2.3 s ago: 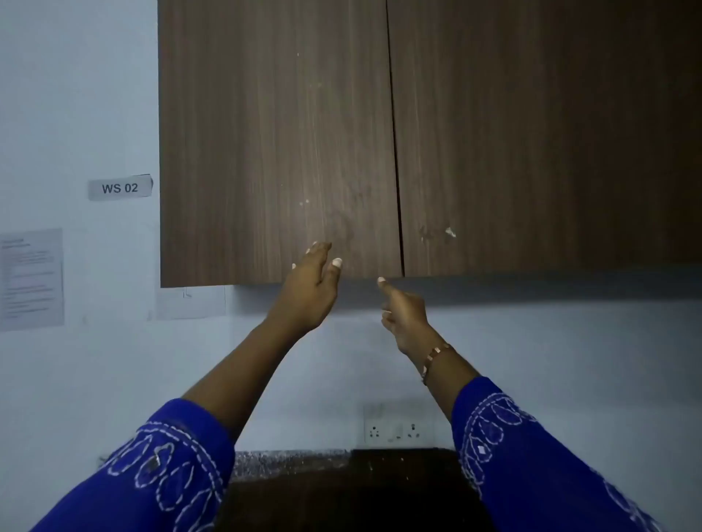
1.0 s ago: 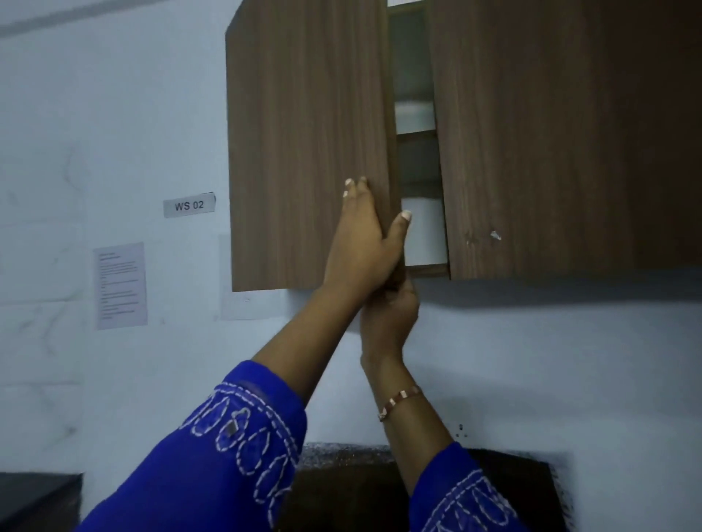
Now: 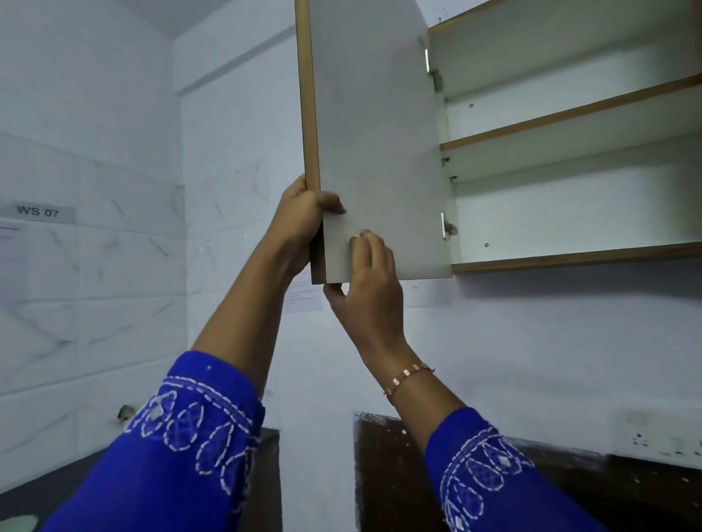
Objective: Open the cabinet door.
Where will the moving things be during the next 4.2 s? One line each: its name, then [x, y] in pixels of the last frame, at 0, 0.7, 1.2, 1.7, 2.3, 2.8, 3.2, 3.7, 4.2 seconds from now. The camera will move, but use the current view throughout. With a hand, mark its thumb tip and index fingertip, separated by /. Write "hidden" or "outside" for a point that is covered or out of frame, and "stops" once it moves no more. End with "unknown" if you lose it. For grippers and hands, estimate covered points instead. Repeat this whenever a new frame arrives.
left hand: [343, 210]/[346, 184] [333, 211]/[312, 137] [678, 198]/[658, 130] outside outside outside outside unknown
right hand: [327, 287]/[351, 247] [377, 303]/[390, 253] outside outside outside outside outside unknown

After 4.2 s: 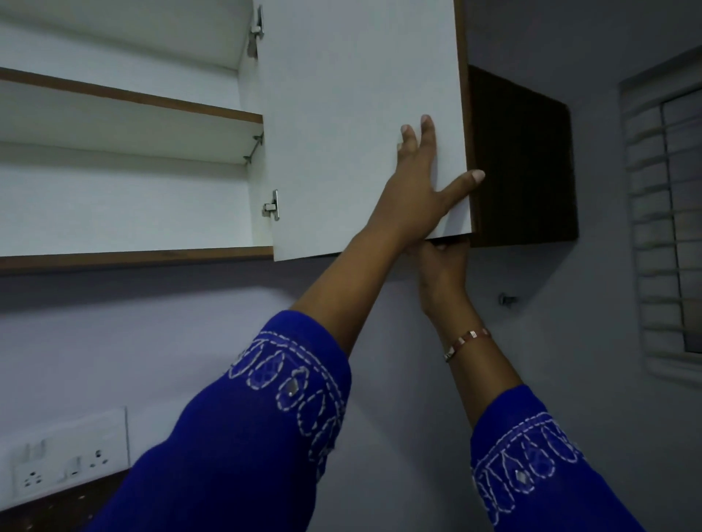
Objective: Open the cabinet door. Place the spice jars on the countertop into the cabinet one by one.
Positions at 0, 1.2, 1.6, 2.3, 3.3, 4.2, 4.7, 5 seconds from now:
wooden cabinet door (right-hinged): [367, 126] [197, 268] hidden hidden hidden hidden hidden hidden
left hand: [477, 171]/[421, 114] outside unknown
right hand: [401, 231]/[430, 210] outside outside outside outside outside outside outside

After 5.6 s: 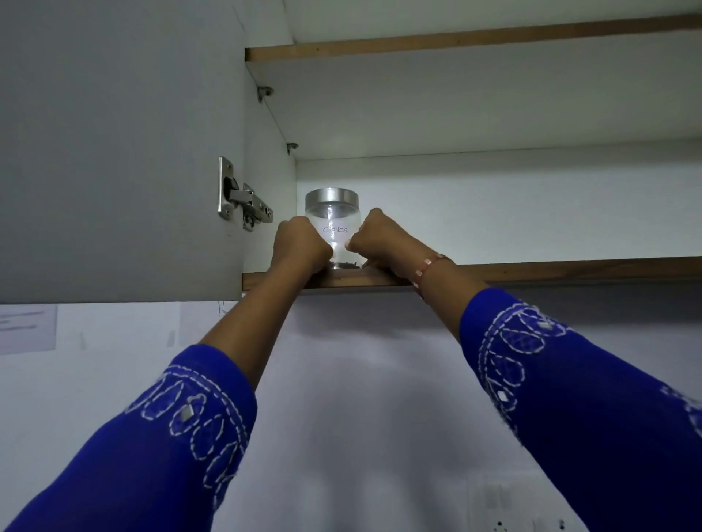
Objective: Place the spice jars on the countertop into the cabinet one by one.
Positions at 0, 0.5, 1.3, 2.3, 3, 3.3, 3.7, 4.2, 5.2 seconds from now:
steel-lidded glass jar of cloves: [332, 228] [315, 236] stops
steel-lidded glass jar of black pepper: hidden hidden hidden hidden hidden hidden hidden outside [384, 191]
left hand: [322, 248]/[311, 231] [305, 263]/[304, 266] [297, 364]/[321, 329] unknown
right hand: [351, 242]/[357, 237] [340, 256]/[338, 263] [376, 338]/[364, 318] unknown

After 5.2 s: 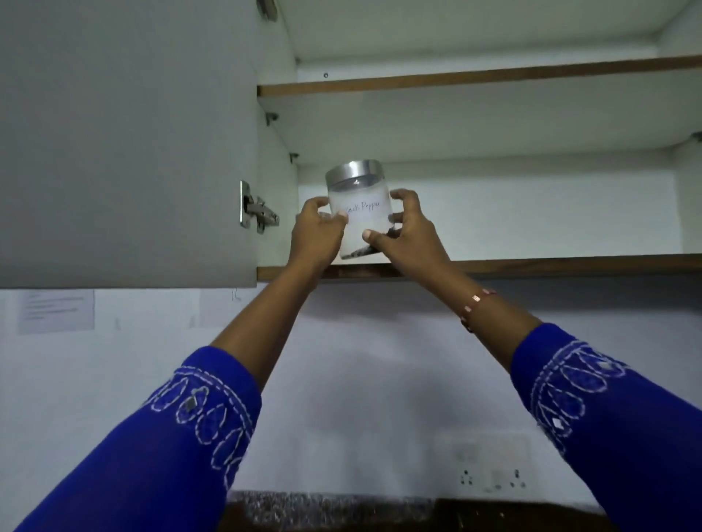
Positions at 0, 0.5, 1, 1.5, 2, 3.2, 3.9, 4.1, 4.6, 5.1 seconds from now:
steel-lidded glass jar of black pepper: [361, 208] [357, 229] stops
grey-lidded jar of garam masala: hidden hidden hidden hidden hidden hidden outside outside outside [512, 240]
left hand: [343, 211]/[329, 199] [343, 250]/[338, 229] [339, 251]/[333, 248] [355, 275]/[364, 257] [422, 502]/[428, 462] outside outside outside outside [476, 270]/[457, 234]
right hand: [364, 230]/[387, 190] [368, 248]/[374, 244] [369, 251]/[371, 259] [390, 261]/[381, 253] [484, 472]/[470, 431] unknown

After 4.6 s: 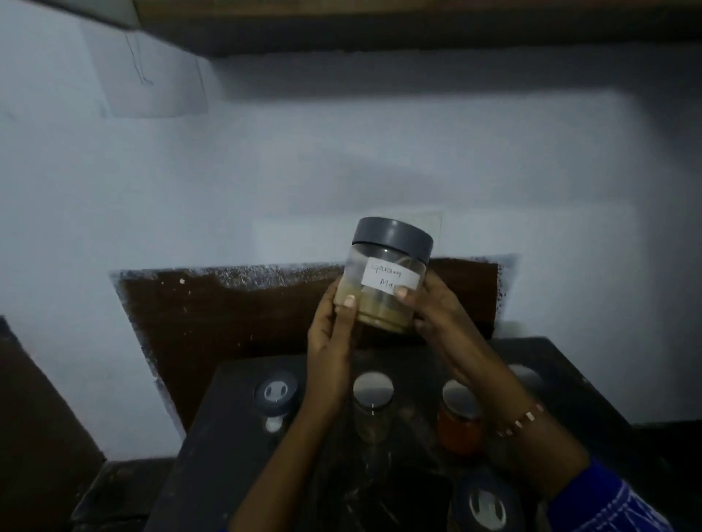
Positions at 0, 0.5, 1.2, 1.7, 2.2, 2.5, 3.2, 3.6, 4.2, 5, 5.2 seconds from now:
grey-lidded jar of garam masala: [384, 274] outside outside outside stops
grey-lidded jar of coriander powder: [486, 507] [486, 507] [486, 507] [486, 507] [486, 507] [486, 507] [486, 507] [486, 507] [468, 487] [425, 339] [436, 242]
left hand: [357, 297]/[357, 275] outside outside outside/[328, 9] outside outside [420, 259]/[426, 240] [462, 412]/[468, 403] [432, 454]/[441, 447] [406, 351]/[405, 341] [412, 255]/[399, 240]
right hand: [390, 291]/[392, 262] outside outside outside outside outside [493, 249]/[495, 222] [500, 439]/[498, 405] [471, 485]/[480, 423] [440, 342]/[438, 316] [443, 250]/[447, 219]

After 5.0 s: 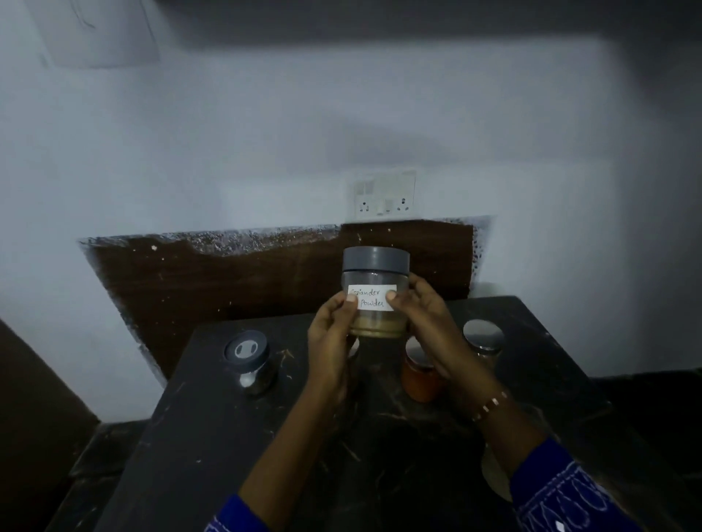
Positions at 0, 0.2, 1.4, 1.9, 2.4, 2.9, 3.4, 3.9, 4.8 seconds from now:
grey-lidded jar of coriander powder: [375, 292] [379, 187] outside outside outside stops
steel-lidded glass jar of green fennel: [496, 474] [496, 474] [496, 474] [496, 474] [496, 474] [496, 474] [496, 474] [527, 441] [430, 262]
left hand: [355, 303]/[358, 295] [353, 204]/[346, 192] outside outside outside [395, 185]/[399, 167] [480, 368]/[488, 355] [483, 434]/[495, 429] [388, 275]/[393, 269]
right hand: [388, 293]/[390, 269] [386, 200]/[393, 169] outside outside outside [456, 168]/[467, 135] [522, 384]/[538, 359] [497, 453]/[519, 400] [428, 266]/[419, 252]

